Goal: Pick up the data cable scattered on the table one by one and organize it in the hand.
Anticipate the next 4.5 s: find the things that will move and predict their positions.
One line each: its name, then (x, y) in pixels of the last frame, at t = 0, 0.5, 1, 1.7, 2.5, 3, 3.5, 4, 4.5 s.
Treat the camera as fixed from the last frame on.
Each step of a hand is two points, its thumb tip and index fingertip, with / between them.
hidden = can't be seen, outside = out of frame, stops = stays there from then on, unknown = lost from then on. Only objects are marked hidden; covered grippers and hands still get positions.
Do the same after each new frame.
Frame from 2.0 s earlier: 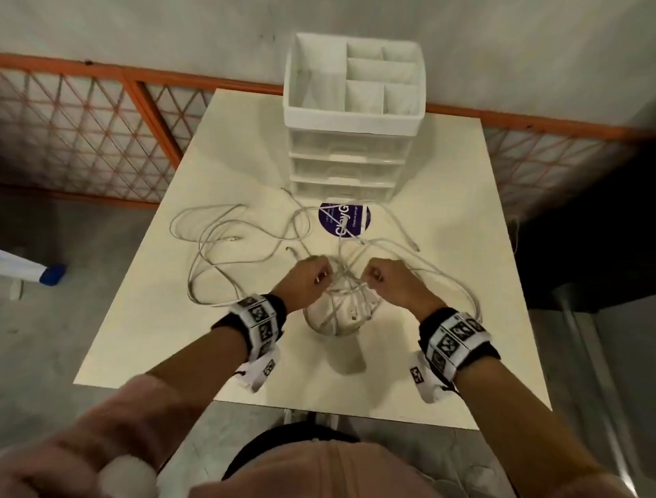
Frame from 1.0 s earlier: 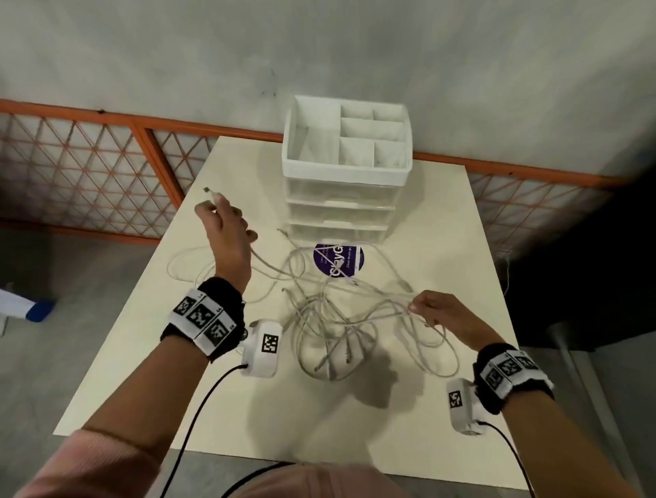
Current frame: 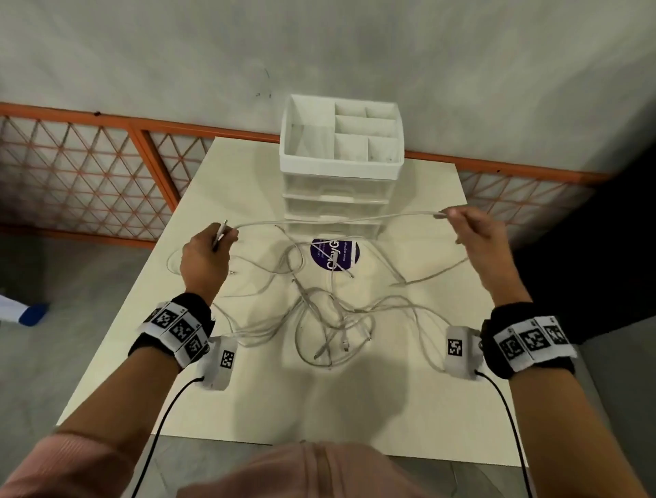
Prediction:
bunch of white data cables: (323, 303) (317, 315) (301, 313) (306, 323) (318, 307) (318, 305) (320, 304) (312, 316) (313, 334)
left hand: (233, 227)/(232, 238) (250, 334)/(248, 329) (274, 312)/(262, 323) (293, 224)/(298, 241) (322, 259)/(322, 267) (260, 245)/(245, 225) (302, 229)/(300, 244) (287, 286)/(241, 309) (299, 369)/(274, 356)
right hand: (450, 210)/(440, 216) (408, 303)/(415, 315) (322, 324)/(324, 315) (273, 295)/(272, 295) (332, 244)/(350, 266) (389, 218)/(387, 241) (373, 254)/(393, 269) (406, 294)/(409, 331) (363, 335)/(366, 332)

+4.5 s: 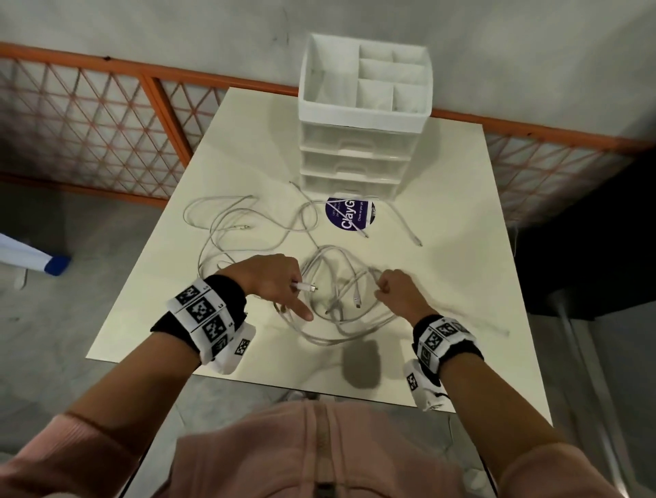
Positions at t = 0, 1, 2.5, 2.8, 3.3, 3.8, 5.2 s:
bunch of white data cables: (326, 287) (314, 268) (329, 279) (332, 281) (329, 288) (317, 298) (311, 293)
left hand: (313, 318)/(289, 304) (262, 126)/(276, 157) (299, 181)/(305, 184) (240, 161)/(246, 168) (258, 248)/(245, 247) (292, 257)/(274, 259) (287, 176)/(278, 181)
right hand: (375, 294)/(378, 291) (329, 223)/(335, 238) (381, 161)/(387, 195) (431, 172)/(448, 206) (400, 303)/(423, 320) (353, 277)/(355, 273) (316, 249)/(326, 278)

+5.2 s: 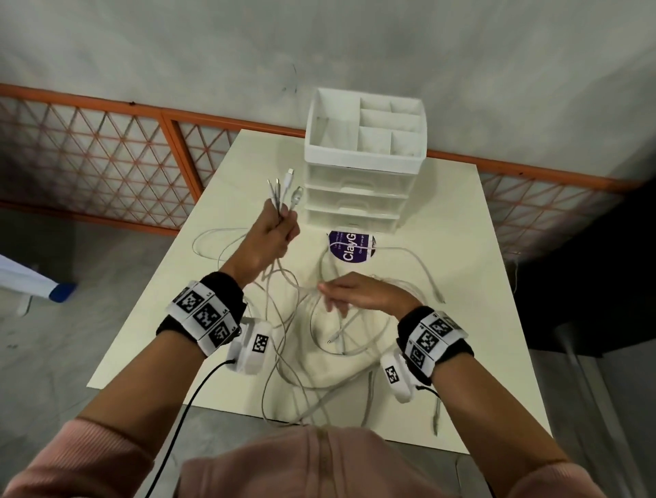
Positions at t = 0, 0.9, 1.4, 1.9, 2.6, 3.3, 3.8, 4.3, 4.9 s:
bunch of white data cables: (313, 323) (330, 330) (324, 329) (308, 346) (309, 340) (304, 335) (304, 330) (307, 328) (297, 332)
left hand: (293, 212)/(284, 218) (271, 207)/(273, 230) (252, 240)/(229, 254) (288, 294)/(277, 300) (297, 272)/(278, 273) (297, 226)/(298, 243) (311, 234)/(316, 247) (317, 227)/(330, 239) (262, 189)/(268, 217)
right hand: (318, 281)/(327, 309) (404, 269)/(417, 299) (424, 339)/(432, 348) (360, 322)/(353, 307) (370, 279)/(358, 277) (299, 258)/(298, 256) (319, 211)/(317, 206) (323, 212)/(322, 200) (311, 296)/(307, 300)

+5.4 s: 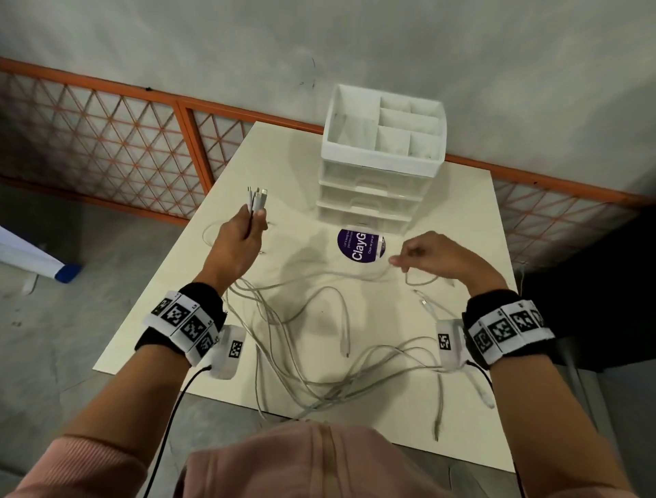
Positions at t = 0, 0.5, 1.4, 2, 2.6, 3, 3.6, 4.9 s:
bunch of white data cables: (302, 339) (293, 348) (306, 340) (301, 335) (303, 318) (305, 311) (313, 298) (353, 234)
left hand: (261, 207)/(262, 226) (256, 264)/(253, 284) (310, 241)/(298, 254) (310, 229)/(298, 244) (321, 203)/(318, 221) (330, 208)/(338, 217) (320, 156)/(322, 183) (314, 151)/(309, 168)
right hand: (388, 261)/(403, 271) (359, 323)/(343, 324) (368, 275)/(359, 274) (371, 225)/(359, 218) (316, 221)/(327, 214) (336, 192)/(333, 170) (299, 263)/(294, 257) (396, 199)/(386, 198)

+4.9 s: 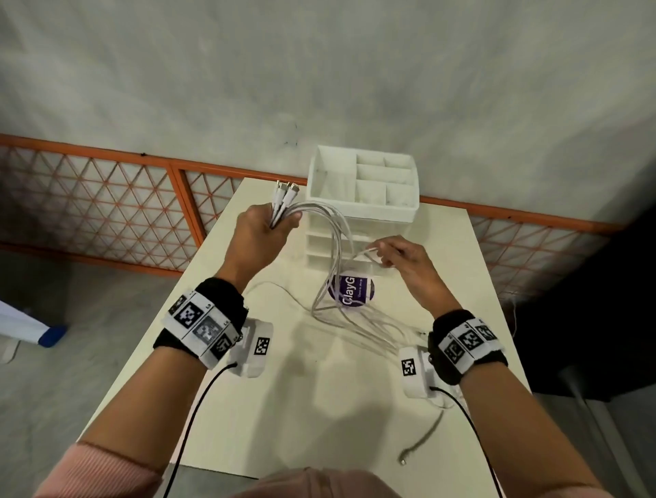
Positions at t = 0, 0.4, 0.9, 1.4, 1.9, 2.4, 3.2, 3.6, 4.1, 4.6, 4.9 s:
bunch of white data cables: (338, 282) (347, 283) (353, 277) (373, 256) (365, 277) (359, 272) (351, 264) (348, 258) (355, 251) (359, 252) (362, 257)
left hand: (296, 210)/(293, 225) (305, 204)/(298, 220) (332, 219)/(321, 235) (296, 236)/(291, 249) (338, 270)/(341, 243) (309, 211)/(293, 219) (277, 177)/(266, 195) (285, 159)/(286, 161) (294, 154)/(299, 147) (301, 156)/(306, 148) (295, 150)/(301, 139)
right hand: (376, 247)/(367, 247) (403, 289)/(390, 284) (346, 243)/(344, 242) (357, 226)/(367, 251) (335, 247)/(336, 270) (380, 247)/(386, 235) (402, 215)/(399, 251) (400, 293)/(401, 289) (423, 275)/(420, 276) (414, 322)/(416, 324) (403, 346)/(412, 344)

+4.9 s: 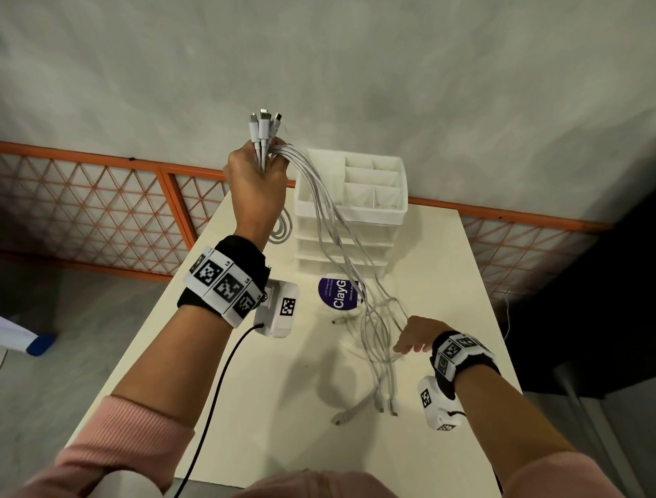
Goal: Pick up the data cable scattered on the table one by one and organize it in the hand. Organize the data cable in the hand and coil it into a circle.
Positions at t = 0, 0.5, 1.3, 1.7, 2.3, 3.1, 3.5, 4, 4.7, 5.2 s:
bunch of white data cables: (348, 262) (352, 264) (345, 286) (321, 287) (338, 296) (340, 281) (332, 286) (330, 279) (327, 277) (316, 274)
left hand: (278, 154)/(284, 143) (298, 185)/(303, 178) (306, 213)/(304, 207) (330, 181)/(312, 207) (285, 241)/(257, 244) (321, 222)/(316, 244) (335, 227)/(332, 243) (319, 210)/(317, 230) (320, 216)/(333, 247) (259, 189)/(273, 213)
right hand: (394, 349)/(403, 347) (379, 271)/(393, 279) (421, 284)/(428, 268) (334, 230)/(316, 232) (318, 226)/(341, 242) (359, 230)/(356, 257) (328, 240)/(326, 250) (304, 267)/(309, 275) (312, 269)/(310, 287) (327, 260)/(317, 287)

